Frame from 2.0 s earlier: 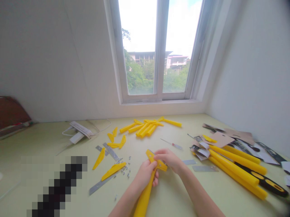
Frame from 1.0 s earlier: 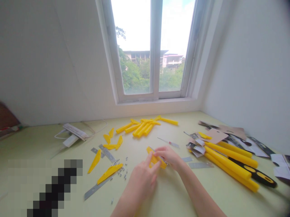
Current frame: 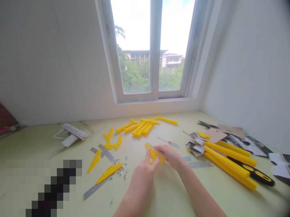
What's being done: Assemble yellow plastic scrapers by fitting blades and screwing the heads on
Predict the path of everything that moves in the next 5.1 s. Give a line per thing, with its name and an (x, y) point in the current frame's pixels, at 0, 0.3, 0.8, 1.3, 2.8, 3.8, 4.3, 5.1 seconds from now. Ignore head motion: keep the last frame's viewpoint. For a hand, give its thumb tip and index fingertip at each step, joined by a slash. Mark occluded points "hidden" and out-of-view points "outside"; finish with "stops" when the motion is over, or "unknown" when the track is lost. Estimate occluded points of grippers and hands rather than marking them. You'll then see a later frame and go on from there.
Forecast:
yellow plastic scraper: (153, 158) (152, 153) (139, 157) (117, 152) (136, 161) (142, 168) (142, 169) (140, 165)
left hand: (150, 169)/(160, 157) (148, 166)/(157, 152) (144, 144)/(142, 135) (123, 138)/(120, 129) (143, 151)/(142, 140) (151, 161)/(151, 148) (151, 161)/(151, 148) (148, 154)/(147, 144)
right hand: (155, 148)/(154, 152) (160, 139)/(154, 145) (155, 144)/(150, 145) (131, 162)/(126, 157) (159, 142)/(157, 144) (158, 145)/(156, 148) (158, 145)/(157, 147) (167, 143)/(165, 140)

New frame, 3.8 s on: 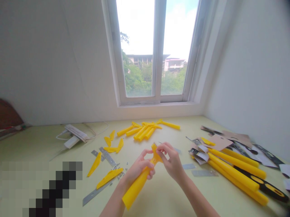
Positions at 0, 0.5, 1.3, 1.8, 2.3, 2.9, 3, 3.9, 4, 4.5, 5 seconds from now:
yellow plastic scraper: (144, 175) (144, 176) (141, 171) (137, 167) (137, 168) (137, 168) (137, 168) (137, 171) stops
small clear-handled screwdriver: (178, 151) (178, 151) (170, 147) (167, 144) (157, 149) (158, 149) (158, 149) (160, 148) (160, 149) stops
left hand: (153, 167)/(153, 154) (153, 167)/(153, 154) (150, 160)/(148, 149) (144, 154)/(141, 146) (144, 154)/(141, 145) (144, 154)/(141, 145) (145, 154)/(141, 145) (144, 158)/(143, 148) stops
right hand: (160, 151)/(158, 154) (160, 151)/(159, 153) (169, 149)/(168, 145) (169, 145)/(165, 144) (161, 152)/(155, 147) (161, 152)/(155, 148) (161, 152)/(155, 148) (163, 150)/(163, 152) stops

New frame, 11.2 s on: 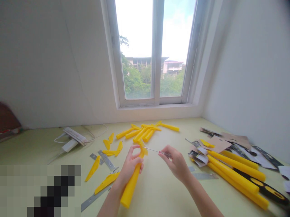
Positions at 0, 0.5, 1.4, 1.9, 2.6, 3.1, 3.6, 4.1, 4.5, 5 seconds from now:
yellow plastic scraper: (135, 173) (135, 172) (124, 164) (124, 164) (129, 166) (136, 173) (136, 174) (134, 171) (132, 169) (133, 171)
small clear-handled screwdriver: (159, 153) (164, 146) (160, 154) (165, 157) (165, 157) (165, 156) (166, 156) (166, 155) (159, 149) (159, 151)
left hand: (143, 159)/(141, 148) (142, 158)/(139, 147) (127, 147)/(124, 141) (127, 148)/(125, 140) (134, 151)/(132, 142) (143, 160)/(142, 149) (143, 160)/(142, 149) (139, 155)/(137, 146) (137, 154)/(134, 146) (140, 156)/(137, 146)
right hand: (161, 153)/(163, 155) (167, 148)/(166, 149) (158, 160)/(153, 156) (129, 183)/(125, 184) (148, 157)/(148, 160) (155, 150)/(154, 151) (155, 150)/(153, 150) (168, 154)/(169, 156) (163, 150)/(163, 153) (161, 152)/(161, 154)

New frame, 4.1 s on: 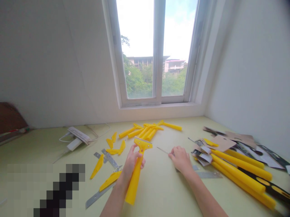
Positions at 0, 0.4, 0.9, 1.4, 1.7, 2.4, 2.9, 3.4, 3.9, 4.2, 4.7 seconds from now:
small clear-handled screwdriver: (169, 154) (162, 148) (161, 150) stops
right hand: (171, 153)/(172, 155) (165, 149)/(166, 152) (164, 151)/(164, 153) (164, 150)/(166, 157) (164, 151)/(164, 154) (164, 149)/(167, 158) (163, 150)/(167, 155) (164, 149)/(166, 157) (163, 152)/(165, 155) (163, 152)/(164, 155) (163, 152)/(163, 152)

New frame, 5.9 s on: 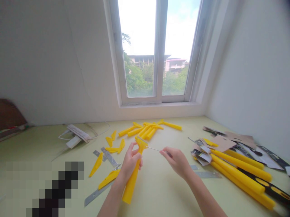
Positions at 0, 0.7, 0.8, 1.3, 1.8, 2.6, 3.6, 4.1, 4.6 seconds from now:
small clear-handled screwdriver: (161, 152) (161, 152) (162, 152) (162, 151) (161, 151) (158, 157) stops
left hand: (142, 155)/(140, 145) (142, 156)/(140, 145) (142, 156)/(140, 145) (142, 155)/(140, 145) (141, 156)/(141, 145) (136, 149)/(135, 141) (141, 148)/(139, 156) (138, 147)/(138, 158) (138, 147)/(138, 156)
right hand: (162, 151)/(163, 158) (162, 152)/(164, 156) (162, 152)/(164, 156) (163, 152)/(164, 153) (162, 151)/(163, 156) (162, 156)/(161, 158) unknown

